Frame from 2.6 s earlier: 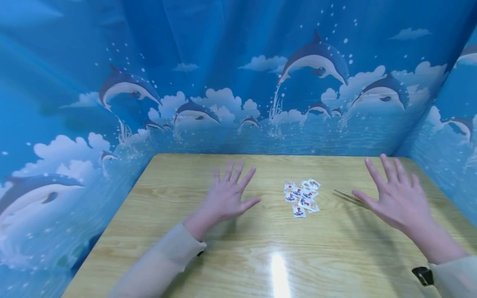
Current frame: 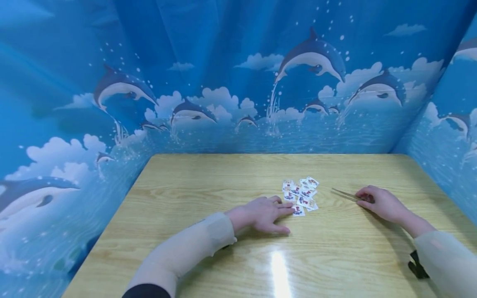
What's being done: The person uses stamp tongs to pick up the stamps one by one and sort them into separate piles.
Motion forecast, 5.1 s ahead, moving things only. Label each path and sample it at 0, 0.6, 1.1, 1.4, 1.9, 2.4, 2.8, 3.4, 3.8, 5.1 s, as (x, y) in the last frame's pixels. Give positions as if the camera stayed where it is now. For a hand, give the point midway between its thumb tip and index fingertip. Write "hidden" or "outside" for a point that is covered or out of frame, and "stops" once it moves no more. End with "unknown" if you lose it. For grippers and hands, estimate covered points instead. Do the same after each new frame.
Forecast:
metal stamp tongs: (350, 195) (346, 189) (332, 203) (326, 211) (324, 215) (323, 219) (320, 217) (322, 213) (321, 213) (319, 218)
right hand: (356, 200) (352, 196) (335, 206) (330, 212) (328, 216) (326, 221) (327, 220) (325, 216) (324, 215) (324, 221)

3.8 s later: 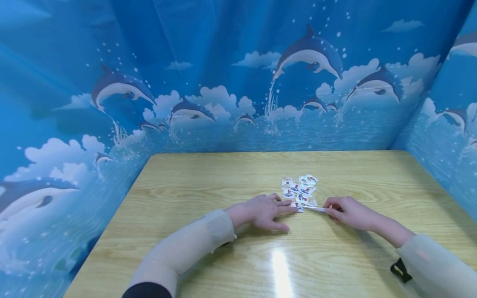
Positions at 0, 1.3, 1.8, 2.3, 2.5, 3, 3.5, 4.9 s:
metal stamp tongs: (320, 209) (317, 214) (318, 214) (316, 212) (316, 210) (315, 209) (317, 210) (310, 204)
left hand: (294, 220) (294, 222) (294, 222) (294, 224) (294, 224) (294, 224) (288, 212) (281, 208)

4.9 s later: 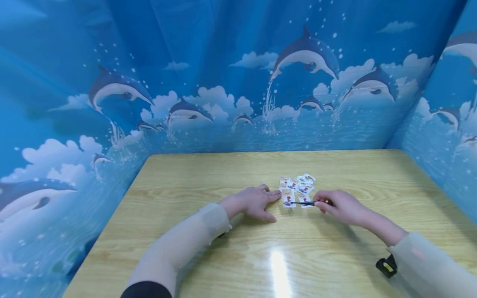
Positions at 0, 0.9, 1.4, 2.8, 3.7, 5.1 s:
metal stamp tongs: (308, 203) (312, 210) (337, 198) (363, 192) (356, 191) (334, 199)
white postage stamp with red and blue figure: (289, 199) (293, 206) (320, 192) (338, 186) (335, 178) (335, 178)
right hand: (314, 205) (316, 209) (344, 200) (370, 194) (361, 193) (339, 202)

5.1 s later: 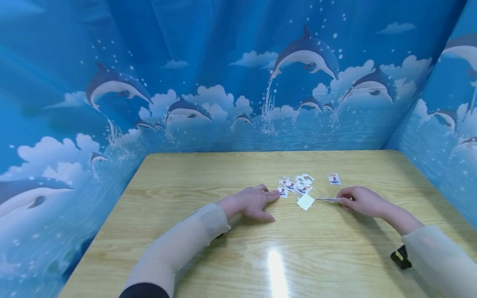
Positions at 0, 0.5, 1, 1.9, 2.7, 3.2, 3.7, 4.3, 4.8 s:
metal stamp tongs: (332, 199) (329, 200) (328, 201) (327, 201) (326, 200) (326, 198) (321, 190) (315, 193) (312, 196)
white postage stamp with red and blue figure: (306, 202) (306, 202) (306, 202) (306, 202) (304, 202) (304, 201) (300, 192) (292, 195) (290, 200)
left hand: (279, 207) (278, 207) (280, 205) (294, 219) (295, 220) (295, 220) (284, 212) (285, 205) (285, 197)
right hand: (337, 202) (333, 203) (334, 203) (332, 203) (330, 202) (330, 201) (327, 193) (321, 196) (318, 199)

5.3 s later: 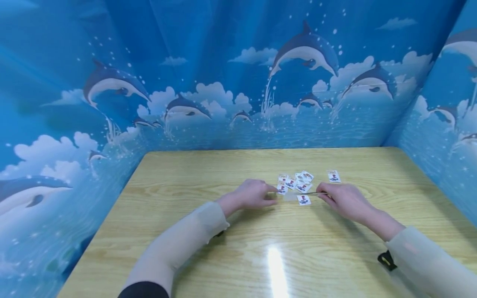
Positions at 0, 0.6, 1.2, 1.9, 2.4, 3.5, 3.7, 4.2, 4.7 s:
metal stamp tongs: (312, 194) (311, 206) (316, 217) (319, 208) (308, 203) (309, 206) (309, 206) (317, 202) (341, 192)
white postage stamp with red and blue figure: (291, 196) (289, 208) (291, 216) (292, 218) (292, 218) (292, 217) (292, 217) (298, 211) (319, 200)
left hand: (278, 199) (275, 201) (275, 217) (283, 234) (286, 238) (286, 239) (286, 238) (284, 218) (277, 199)
right hand: (318, 196) (316, 209) (319, 216) (324, 209) (313, 201) (313, 204) (313, 205) (322, 200) (348, 191)

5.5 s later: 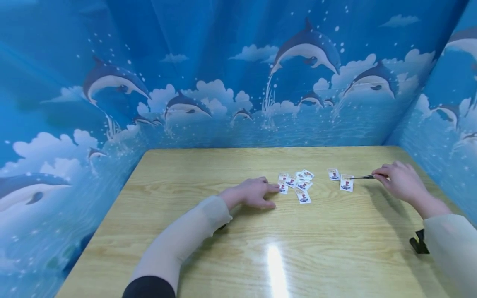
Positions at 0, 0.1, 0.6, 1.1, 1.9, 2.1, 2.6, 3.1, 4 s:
metal stamp tongs: (367, 177) (366, 176) (360, 174) (359, 173) (359, 172) (359, 168) (318, 180) (304, 190) (294, 178)
right hand: (374, 178) (372, 176) (366, 173) (363, 173) (367, 172) (364, 169) (325, 182) (311, 190) (298, 175)

